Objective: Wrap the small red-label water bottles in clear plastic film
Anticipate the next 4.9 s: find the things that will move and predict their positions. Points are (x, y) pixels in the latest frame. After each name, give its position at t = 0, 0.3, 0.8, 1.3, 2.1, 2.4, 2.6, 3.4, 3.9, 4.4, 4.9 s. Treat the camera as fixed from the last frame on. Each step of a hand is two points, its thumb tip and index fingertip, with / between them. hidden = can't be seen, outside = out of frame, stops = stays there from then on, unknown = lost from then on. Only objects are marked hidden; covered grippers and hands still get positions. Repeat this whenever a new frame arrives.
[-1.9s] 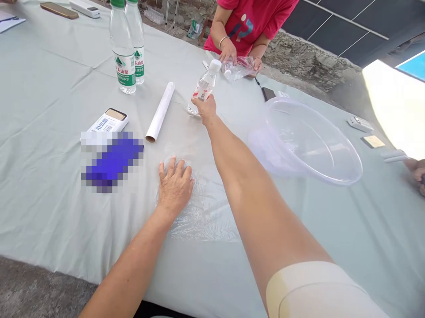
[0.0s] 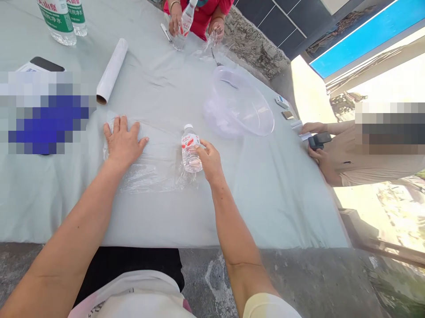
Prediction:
small red-label water bottle: (191, 149) (183, 147) (183, 147) (184, 148) (184, 144) (188, 147) (186, 147) (186, 147) (186, 147) (175, 144) (166, 142)
clear plastic film sheet: (154, 161) (154, 161) (152, 153) (162, 163) (171, 160) (152, 154) (153, 148) (158, 161) (158, 155) (151, 162) (140, 165)
left hand: (145, 138)/(140, 127) (144, 138)/(140, 127) (126, 122)/(122, 109) (194, 112)/(192, 107) (152, 139)/(148, 143) (125, 130)/(121, 133) (121, 120)/(119, 126) (166, 140)/(172, 144) (152, 125)/(156, 124) (148, 127)/(154, 125) (153, 122)/(155, 120)
right hand: (195, 146)/(196, 141) (184, 147)/(189, 141) (192, 159)/(192, 163) (198, 154)/(193, 156) (206, 153)/(192, 153) (199, 158)/(195, 147) (124, 210)/(125, 170) (96, 188)/(100, 182) (114, 216)/(109, 205) unknown

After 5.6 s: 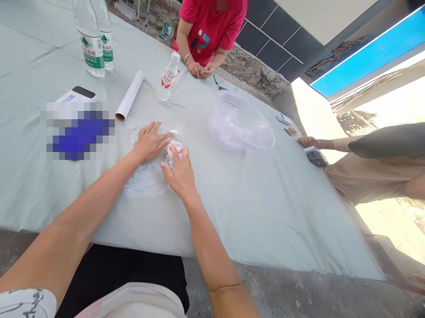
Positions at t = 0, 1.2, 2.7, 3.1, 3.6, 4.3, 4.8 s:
small red-label water bottle: (173, 152) (172, 157) (169, 158) (149, 152) (123, 171) (122, 161) (178, 162)
clear plastic film sheet: (151, 170) (149, 172) (146, 175) (130, 171) (109, 177) (119, 161) (177, 162)
left hand: (167, 139)/(171, 134) (153, 146)/(168, 135) (149, 141)/(160, 131) (137, 125)/(143, 117) (122, 122)/(126, 115) (121, 184)/(118, 162) (147, 147)/(158, 154)
right hand: (162, 162)/(171, 146) (167, 140)/(162, 139) (173, 153)/(177, 147) (136, 160)/(150, 145) (130, 142)/(125, 138) (133, 132)/(129, 134) (202, 154)/(200, 160)

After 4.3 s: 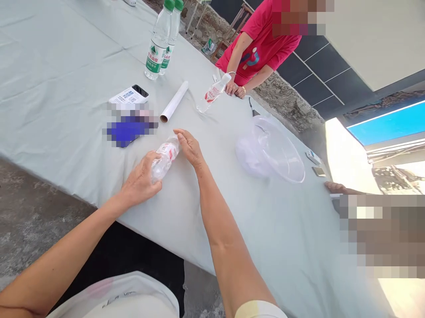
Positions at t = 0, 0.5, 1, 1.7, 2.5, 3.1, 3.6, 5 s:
small red-label water bottle: (165, 157) (223, 173) (240, 162) (237, 116) (256, 103) stops
small red-label water bottle: (213, 94) (213, 94) (213, 94) (213, 94) (214, 93) (209, 143) stops
clear plastic film sheet: (165, 157) (210, 170) (225, 164) (228, 120) (254, 85) stops
left hand: (158, 178)/(160, 158) (187, 150)/(195, 160) (215, 162)/(209, 153) (225, 190)/(228, 168) (220, 188)/(226, 173) (221, 183)/(226, 178) (222, 183)/(226, 180) (231, 190)/(224, 184)
right hand: (178, 134)/(171, 135) (252, 172)/(245, 177) (262, 146)/(260, 152) (245, 93)/(242, 97) (209, 95)/(212, 87) (256, 117)/(251, 121) unknown

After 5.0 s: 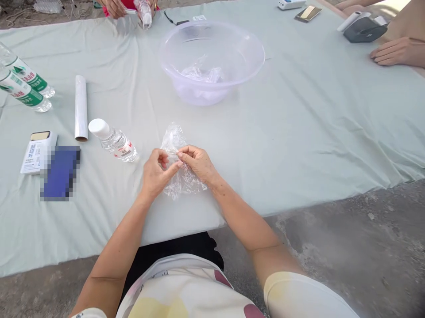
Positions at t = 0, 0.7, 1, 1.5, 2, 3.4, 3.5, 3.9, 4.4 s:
small red-label water bottle: (116, 141) (116, 141) (116, 141) (116, 141) (116, 141) (113, 139) (117, 151) (143, 220) (127, 194)
clear plastic film sheet: (178, 163) (169, 173) (159, 172) (160, 179) (172, 192) (160, 193) stops
left hand: (175, 161)/(167, 161) (133, 186)/(129, 181) (185, 171)/(194, 169) (178, 194)/(177, 174) (190, 216)/(168, 176) (166, 208)/(138, 177) (166, 208)/(136, 176) (156, 204)/(123, 175) (112, 214)/(95, 196)
right hand: (178, 153)/(178, 155) (190, 154)/(190, 158) (186, 157)/(186, 159) (184, 155)/(182, 154) (175, 159)/(174, 160) (110, 159)/(112, 142) unknown

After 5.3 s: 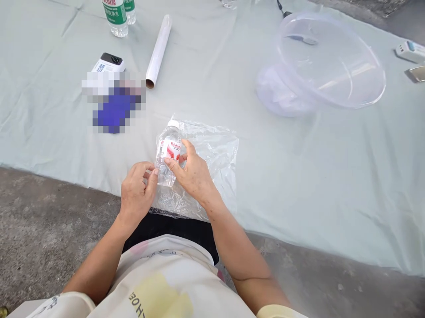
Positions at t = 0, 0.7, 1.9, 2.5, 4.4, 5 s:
small red-label water bottle: (169, 153) (169, 153) (173, 156) (186, 175) (224, 129) (241, 52)
clear plastic film sheet: (198, 170) (198, 170) (189, 181) (185, 180) (224, 129) (241, 52)
left hand: (158, 172)/(155, 172) (175, 178)/(162, 170) (162, 182)/(179, 173) (159, 200)/(167, 187) (203, 111)/(225, 112) (222, 118)/(226, 120)
right hand: (165, 157)/(179, 140) (178, 115)/(169, 115) (192, 148)/(177, 144) (216, 189)/(209, 184) (272, 62)/(257, 62) outside

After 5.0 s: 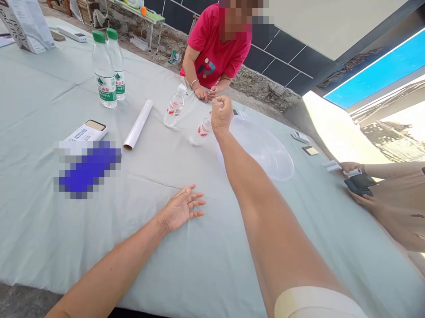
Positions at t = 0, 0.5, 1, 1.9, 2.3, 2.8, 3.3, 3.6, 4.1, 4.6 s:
small red-label water bottle: (175, 106) (175, 106) (168, 132) (161, 153) stops
small red-label water bottle: (205, 127) (216, 87) stops
clear plastic film sheet: (205, 127) (216, 87) stops
clear plastic film sheet: hidden hidden hidden (261, 162) (210, 181) (210, 209) (204, 199) (195, 219) (199, 229) (186, 225)
left hand: (191, 187)/(196, 185) (194, 187)/(198, 186) (196, 191)/(200, 190) (196, 192)/(200, 191) (190, 185)/(195, 187) (205, 200)/(195, 196) (184, 189)/(174, 187) (141, 220)/(131, 214) (180, 220)/(183, 218) (151, 201)/(149, 202)
right hand: (216, 96)/(213, 100) (177, 92)/(181, 79) (163, 126)/(167, 120) (266, 147)/(265, 149) (208, 214)/(200, 210) (229, 203)/(200, 201) (225, 197)/(227, 200) (215, 205)/(216, 207) (210, 213)/(208, 207) (215, 218)/(215, 220)

